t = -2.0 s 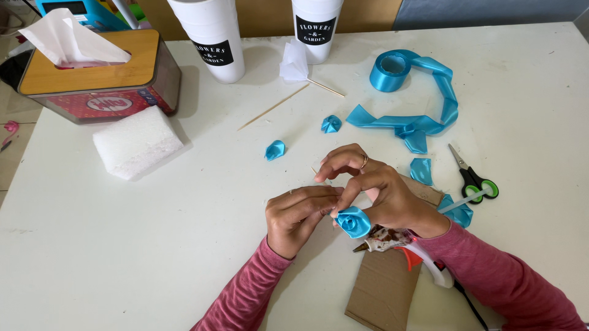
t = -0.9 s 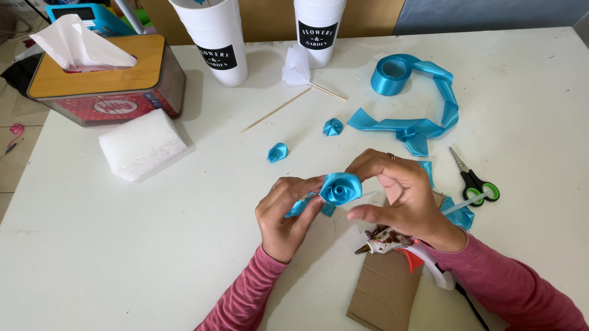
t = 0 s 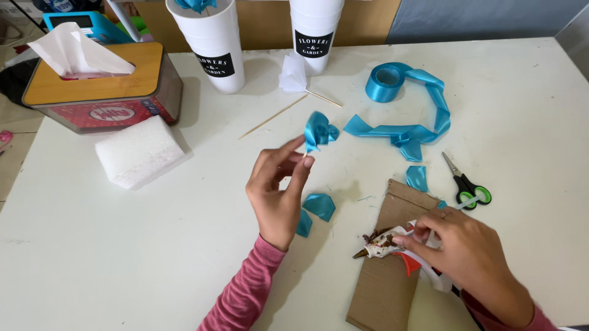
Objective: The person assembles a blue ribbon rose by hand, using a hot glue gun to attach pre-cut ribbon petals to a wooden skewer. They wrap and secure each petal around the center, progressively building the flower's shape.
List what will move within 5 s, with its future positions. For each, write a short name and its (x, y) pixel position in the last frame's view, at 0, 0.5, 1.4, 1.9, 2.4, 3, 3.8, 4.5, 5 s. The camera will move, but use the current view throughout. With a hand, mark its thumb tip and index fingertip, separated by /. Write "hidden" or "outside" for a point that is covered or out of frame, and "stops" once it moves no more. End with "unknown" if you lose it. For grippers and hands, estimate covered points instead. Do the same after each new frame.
blue ribbon rose on wooden skewer: (317, 131) (316, 174) (322, 190) (308, 179) (321, 192) (323, 192) (324, 192) (326, 191) (314, 177)
white hot glue gun: (399, 243) (402, 242) (415, 177) (409, 172) (416, 180) (414, 181) (411, 176) (420, 163) (387, 237)
left hand: (310, 159)/(301, 141) (334, 200)/(333, 190) (342, 219)/(330, 215) (331, 205)/(315, 203) (339, 216)/(325, 209) (340, 219)/(326, 213) (340, 217)/(327, 213) (342, 219)/(327, 214) (329, 204)/(319, 203)
right hand: (398, 242)/(421, 239) (399, 262)/(425, 248) (398, 206)/(447, 189) (398, 203)/(444, 184) (401, 213)/(453, 200) (406, 214)/(450, 202) (404, 210)/(447, 212) (404, 206)/(456, 186) (406, 267)/(409, 239)

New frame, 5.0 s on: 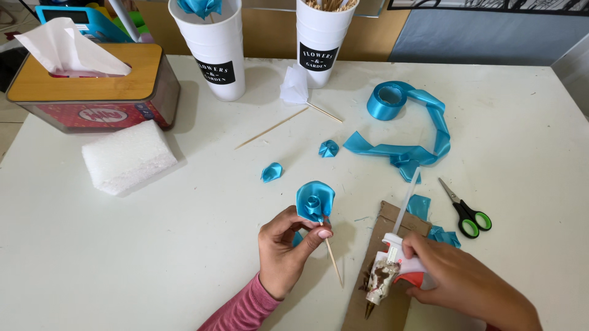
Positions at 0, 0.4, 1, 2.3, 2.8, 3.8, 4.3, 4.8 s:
blue ribbon rose on wooden skewer: (315, 200) (359, 220) (377, 246) (374, 249) (382, 258) (372, 253) (373, 258) (375, 262)
white hot glue gun: (387, 268) (377, 280) stops
brown cardboard piece: (387, 279) (373, 285) stops
left hand: (329, 230)/(319, 228) (348, 247)/(346, 241) (347, 231)/(356, 231) (345, 231)/(354, 227) (350, 238)/(361, 239) (353, 235)/(359, 231) (352, 238)/(358, 235) (354, 243)/(362, 238)
right hand: (403, 296)/(407, 266) (401, 246)/(393, 235) (362, 257)/(361, 231) (346, 257)/(354, 236) (351, 261)/(364, 250) (351, 253)/(356, 242) (353, 257)/(353, 248) (352, 264)/(354, 257)

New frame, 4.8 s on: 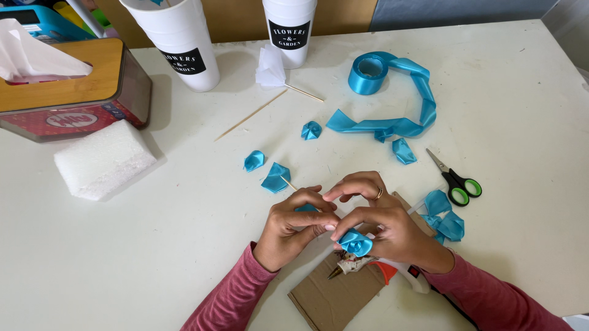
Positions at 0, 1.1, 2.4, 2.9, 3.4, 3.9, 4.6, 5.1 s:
blue ribbon rose on wooden skewer: (355, 243) (355, 241) (279, 208) (306, 228) (305, 229) (319, 232) (323, 235) (325, 233)
folded blue ribbon petal: (311, 131) (311, 131) (303, 136) (347, 211) (336, 229) (331, 242) stops
left hand: (335, 225)/(341, 219) (333, 224)/(337, 219) (282, 209)/(278, 197) (299, 220)/(296, 211) (295, 220)/(294, 216) (303, 221)/(303, 220) (293, 218)/(301, 221) (293, 217)/(303, 222)
right hand: (331, 247)/(332, 240) (329, 239)/(330, 230) (304, 132)/(307, 132) (345, 213)/(349, 198) (333, 230)/(340, 217) (336, 241)/(337, 227) (324, 241)/(327, 209) (322, 245)/(331, 212)

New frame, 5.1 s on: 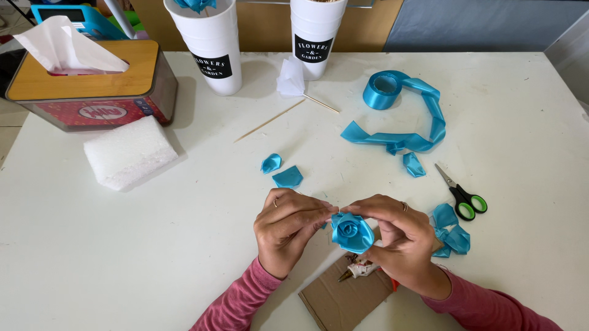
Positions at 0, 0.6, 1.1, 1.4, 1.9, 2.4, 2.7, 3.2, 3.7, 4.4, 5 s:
blue ribbon rose on wooden skewer: (350, 230) (353, 231) (349, 228) (344, 229) (341, 234) (344, 237) (351, 238) (361, 244) (361, 252) (328, 226) (337, 240)
folded blue ribbon petal: (359, 240) (365, 239) (366, 233) (364, 232) (361, 234) (363, 238) (364, 240) (373, 246) (370, 260) (333, 238) (362, 239)
left hand: (322, 212)/(330, 218) (327, 214)/(333, 216) (328, 211)/(331, 214) (327, 209)/(329, 212) (326, 210)/(329, 215) (322, 211)/(329, 215) (325, 215)/(330, 221) (333, 222)/(336, 227) (336, 226)/(336, 235) (324, 211)/(327, 211) (333, 218)/(336, 220)
right hand: (344, 242)/(355, 211) (336, 256)/(357, 212) (337, 249)/(354, 203) (342, 252)/(348, 205) (346, 241)/(338, 203) (341, 249)/(337, 217) (338, 245)/(332, 223) (340, 256)/(338, 244) (329, 257)/(328, 243) (341, 237)/(354, 219) (354, 233)/(355, 231)

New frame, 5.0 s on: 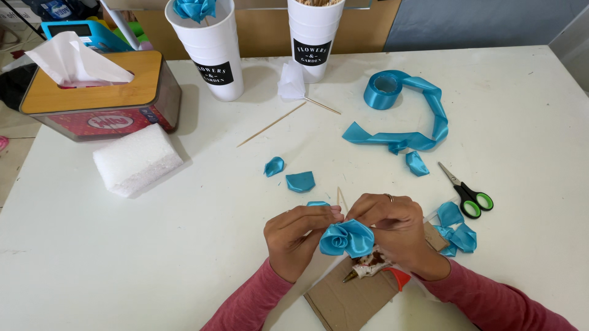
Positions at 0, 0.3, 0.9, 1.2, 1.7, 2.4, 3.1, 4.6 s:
blue ribbon rose on wooden skewer: (337, 240) (337, 240) (340, 237) (344, 234) (354, 240) (341, 229) (330, 225) (355, 252)
folded blue ribbon petal: (360, 239) (360, 243) (362, 238) (363, 237) (368, 243) (374, 223) (377, 225) (383, 251)
left hand: (332, 219)/(335, 220) (327, 221)/(336, 222) (327, 219)/(332, 218) (327, 215)/(330, 217) (334, 217)/(333, 228) (331, 215)/(330, 216) (332, 216)/(328, 213) (341, 237)/(350, 237)
right hand: (353, 233)/(354, 231) (347, 237)/(349, 227) (338, 232)/(340, 218) (342, 229)/(337, 211) (337, 249)/(324, 224) (351, 231)/(333, 214) (347, 221)/(329, 206) (349, 250)/(366, 239)

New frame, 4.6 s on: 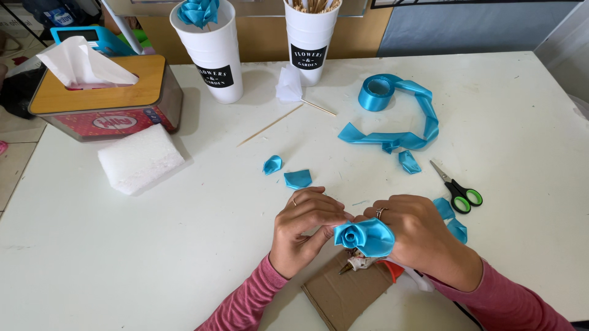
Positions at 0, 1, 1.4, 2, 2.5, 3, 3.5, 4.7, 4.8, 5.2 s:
blue ribbon rose on wooden skewer: (350, 236) (361, 230) (350, 219) (337, 214) (342, 222) (344, 224) (345, 233) (346, 227) stops
folded blue ribbon petal: (376, 238) (372, 235) (359, 229) (360, 213) (364, 227) (363, 229) (362, 240) (364, 228) stops
left hand: (337, 222)/(345, 224) (336, 218)/(350, 216) (334, 214)/(337, 213) (324, 207)/(326, 210) (323, 210)/(329, 212) (329, 212)/(338, 211) (329, 215)/(334, 215) (328, 206)/(331, 208) stops
right hand: (345, 237)/(360, 227) (355, 238)/(357, 207) (362, 226)/(379, 206) (355, 215)/(363, 202) (351, 227)/(363, 218) (347, 228)/(362, 221) (350, 239)/(366, 228) (350, 243)/(364, 202) (347, 235)/(357, 202) (343, 231)/(355, 209)

